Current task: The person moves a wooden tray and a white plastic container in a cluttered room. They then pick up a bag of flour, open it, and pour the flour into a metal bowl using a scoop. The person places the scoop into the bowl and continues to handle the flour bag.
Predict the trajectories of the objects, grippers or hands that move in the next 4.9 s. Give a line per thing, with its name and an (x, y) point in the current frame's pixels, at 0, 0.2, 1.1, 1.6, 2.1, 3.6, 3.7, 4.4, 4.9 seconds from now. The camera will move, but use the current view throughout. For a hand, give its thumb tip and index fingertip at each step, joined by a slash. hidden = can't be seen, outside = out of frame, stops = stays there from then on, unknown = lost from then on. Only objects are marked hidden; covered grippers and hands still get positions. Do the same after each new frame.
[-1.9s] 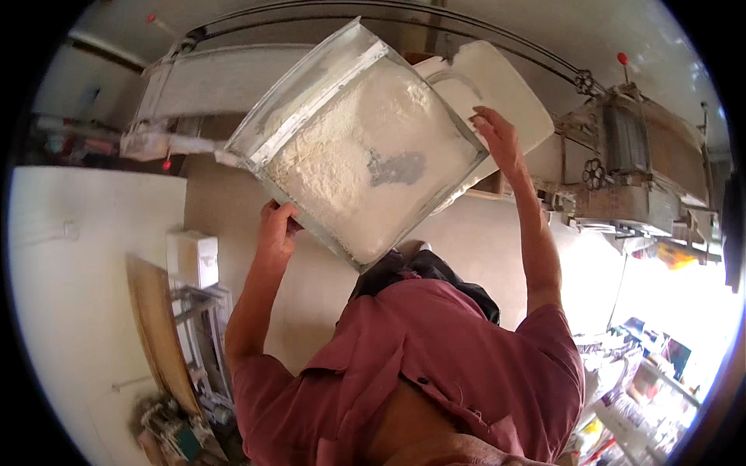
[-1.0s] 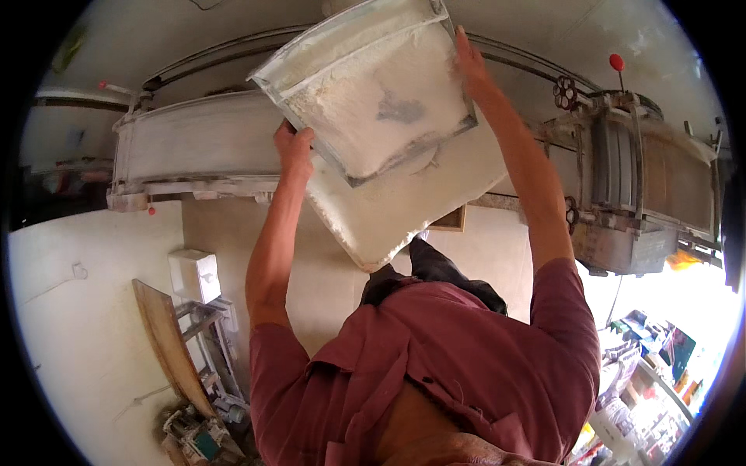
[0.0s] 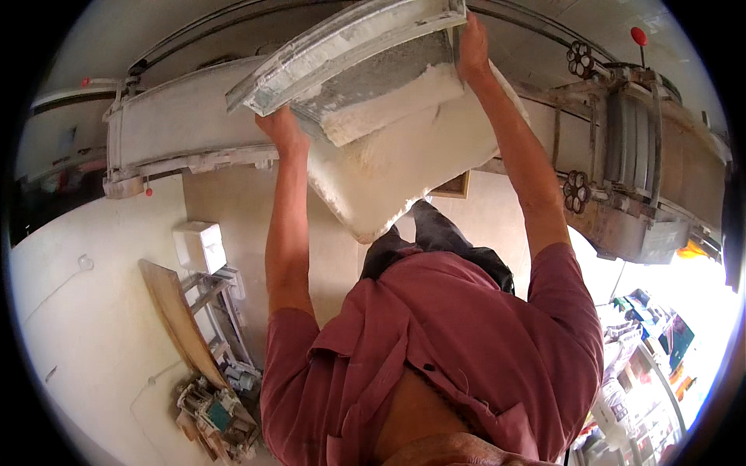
metal tray: (361, 72) (367, 77) (386, 91) (370, 85) (396, 101) (374, 68) (368, 58) (381, 88) (407, 91)
left hand: (285, 91)/(271, 84) (281, 100)/(267, 91) (273, 105)/(259, 96) (274, 111)/(264, 100) (316, 137)/(306, 121) (200, 60)/(199, 49) (186, 38)/(188, 23) (344, 46)/(355, 17) (375, 57)/(395, 29)
right hand: (466, 15)/(452, 8) (479, 23)/(455, 12) (492, 44)/(492, 30) (482, 26)/(459, 21) (525, 41)/(503, 28) (619, 89)/(588, 22) (608, 91)/(583, 30) (452, 147)/(478, 114) (450, 134)/(467, 97)

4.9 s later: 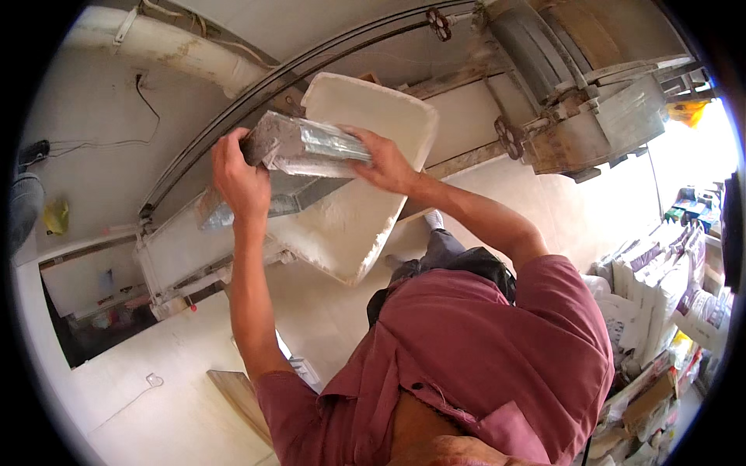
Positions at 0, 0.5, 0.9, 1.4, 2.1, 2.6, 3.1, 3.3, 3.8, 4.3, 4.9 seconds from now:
metal tray: (291, 161) (214, 206) (230, 305) (316, 289) (317, 268) hidden hidden hidden hidden hidden hidden
left hand: (255, 155)/(248, 133) (135, 238)/(121, 234) (223, 358)/(221, 356) (312, 323)/(316, 320) (310, 298)/(312, 300) (287, 249)/(293, 251) (287, 267)/(296, 259) (238, 241)/(246, 217) (307, 159)/(287, 147) (297, 167)/(293, 161) (255, 281)/(250, 274)
right hand: (353, 168)/(348, 132) (373, 131)/(367, 120) (372, 144)/(365, 135) (381, 169)/(376, 158) (395, 169)/(394, 158) (407, 170)/(409, 160) (391, 164)/(400, 149) (363, 135)/(371, 109) (432, 171)/(435, 169) (410, 175)/(419, 175) (310, 260)/(306, 256)

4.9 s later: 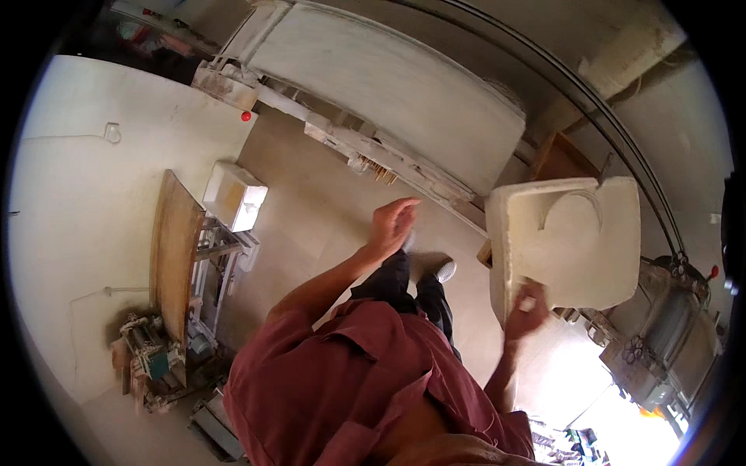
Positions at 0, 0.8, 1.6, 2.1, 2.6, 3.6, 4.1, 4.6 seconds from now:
white plastic container: (563, 245) (563, 245) (563, 245) (563, 245) (563, 245) (568, 260) (561, 220) (553, 244)
left hand: (416, 211)/(419, 199) (259, 241)/(263, 238) (264, 243)/(270, 242) (250, 247)/(254, 244) (256, 214)/(259, 218) (518, 147)/(526, 127) (540, 158)/(545, 154) (524, 174)/(531, 163)
right hand: (522, 289)/(523, 282) (342, 108)/(347, 112) (321, 124)/(323, 132) (219, 184)/(225, 173) (371, 240)/(375, 238) (522, 316)/(518, 308) (564, 280)/(562, 281) (557, 311)/(556, 311)

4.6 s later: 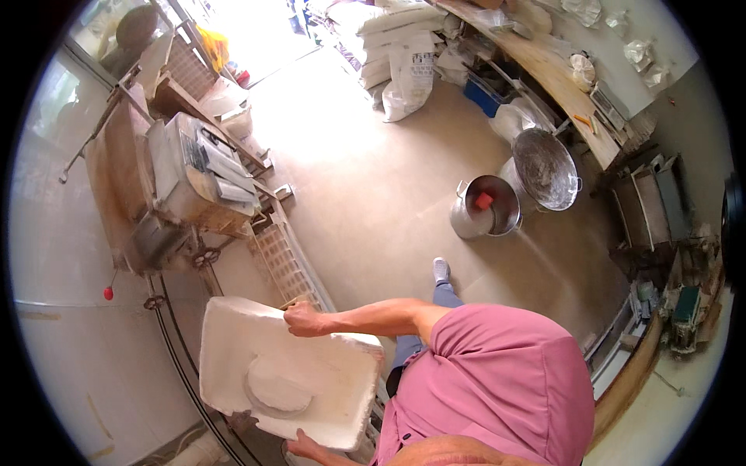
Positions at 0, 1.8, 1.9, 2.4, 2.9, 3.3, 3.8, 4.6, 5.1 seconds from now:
white plastic container: (289, 370) (532, 93) (546, 98) (561, 122) (565, 72) stops
metal scoop: hidden (519, 33) (519, 33) (519, 33) (519, 33) (519, 33) (529, 32) (556, 61) (549, 46)
small clear plastic bag: hidden (495, 21) (495, 21) (495, 21) (496, 20) (508, 15) (515, 19) hidden hidden
left hand: (300, 430)/(291, 430) (504, 59)/(501, 58) (525, 62)/(522, 62) (510, 41)/(504, 31) (502, 24)/(502, 23) (507, 19)/(507, 17) (462, 29)/(465, 26) (428, 61)/(425, 63) (394, 131)/(393, 133)
right hand: (296, 325)/(298, 321) (561, 106)/(564, 114) (575, 115)/(578, 122) (586, 122)/(591, 130) (548, 45)/(549, 46) (501, 31)/(509, 35) (513, 42)/(514, 44) (534, 74)/(535, 81) (484, 49)/(485, 49)

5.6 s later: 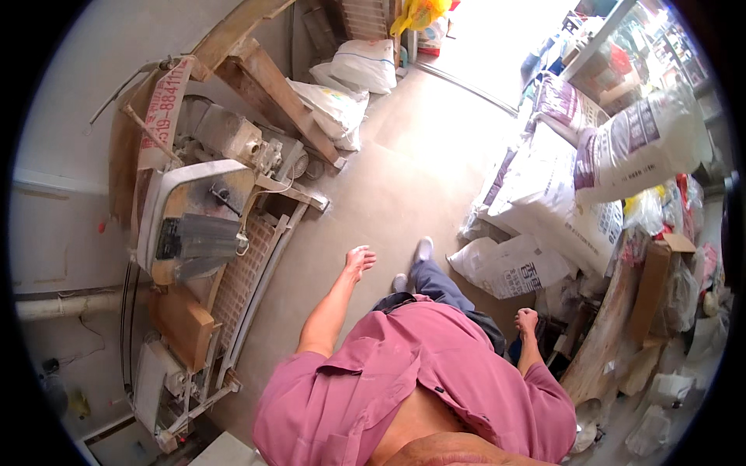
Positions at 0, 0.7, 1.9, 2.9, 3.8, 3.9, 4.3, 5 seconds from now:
white flour bag: (326, 77) (326, 77) (321, 74) (357, 42) (447, 179) (447, 192) (447, 294) (431, 351)
left hand: (368, 251)/(370, 246) (348, 117)/(349, 117) (319, 75)/(313, 75) (316, 30)/(323, 27) (453, 152)/(463, 161) (461, 168)/(469, 177) (485, 282)/(479, 295) (475, 332)/(466, 340)
right hand: (522, 312)/(518, 311) (492, 156)/(489, 158) (448, 134)/(446, 139) (475, 181)/(472, 182) (453, 194)/(494, 193) (454, 202)/(493, 201) (468, 305)/(468, 303) (454, 381)/(457, 375)

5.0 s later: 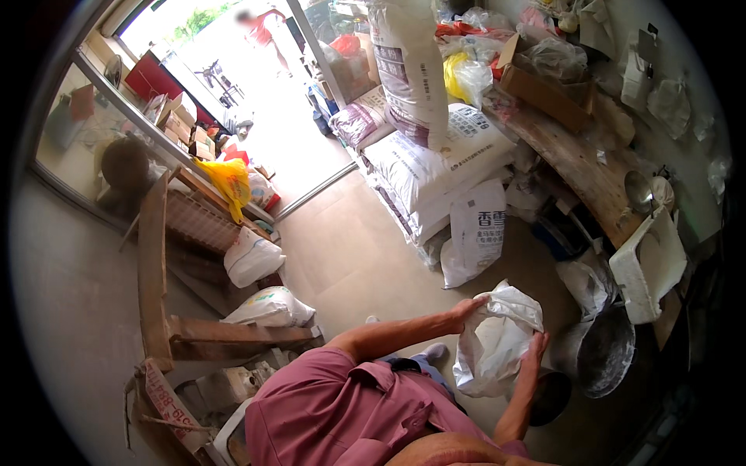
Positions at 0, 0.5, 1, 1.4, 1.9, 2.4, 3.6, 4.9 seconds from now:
white flour bag: (497, 340) (496, 340) (489, 337) (492, 334) (503, 320) (561, 264) (605, 138) (599, 146)
left hand: (490, 295)/(496, 306) (491, 299)/(496, 309) (479, 299)/(483, 307) (477, 303)/(469, 288) (466, 327)/(465, 330) (521, 252)/(530, 254) (586, 115)/(582, 118) (584, 127)/(580, 125)
right hand: (538, 328)/(536, 323) (538, 328)/(535, 323) (531, 320)/(525, 315) (536, 322)/(530, 317) (542, 314)/(538, 313) (610, 263)/(604, 256) (634, 135)/(630, 134) (633, 143)/(637, 143)

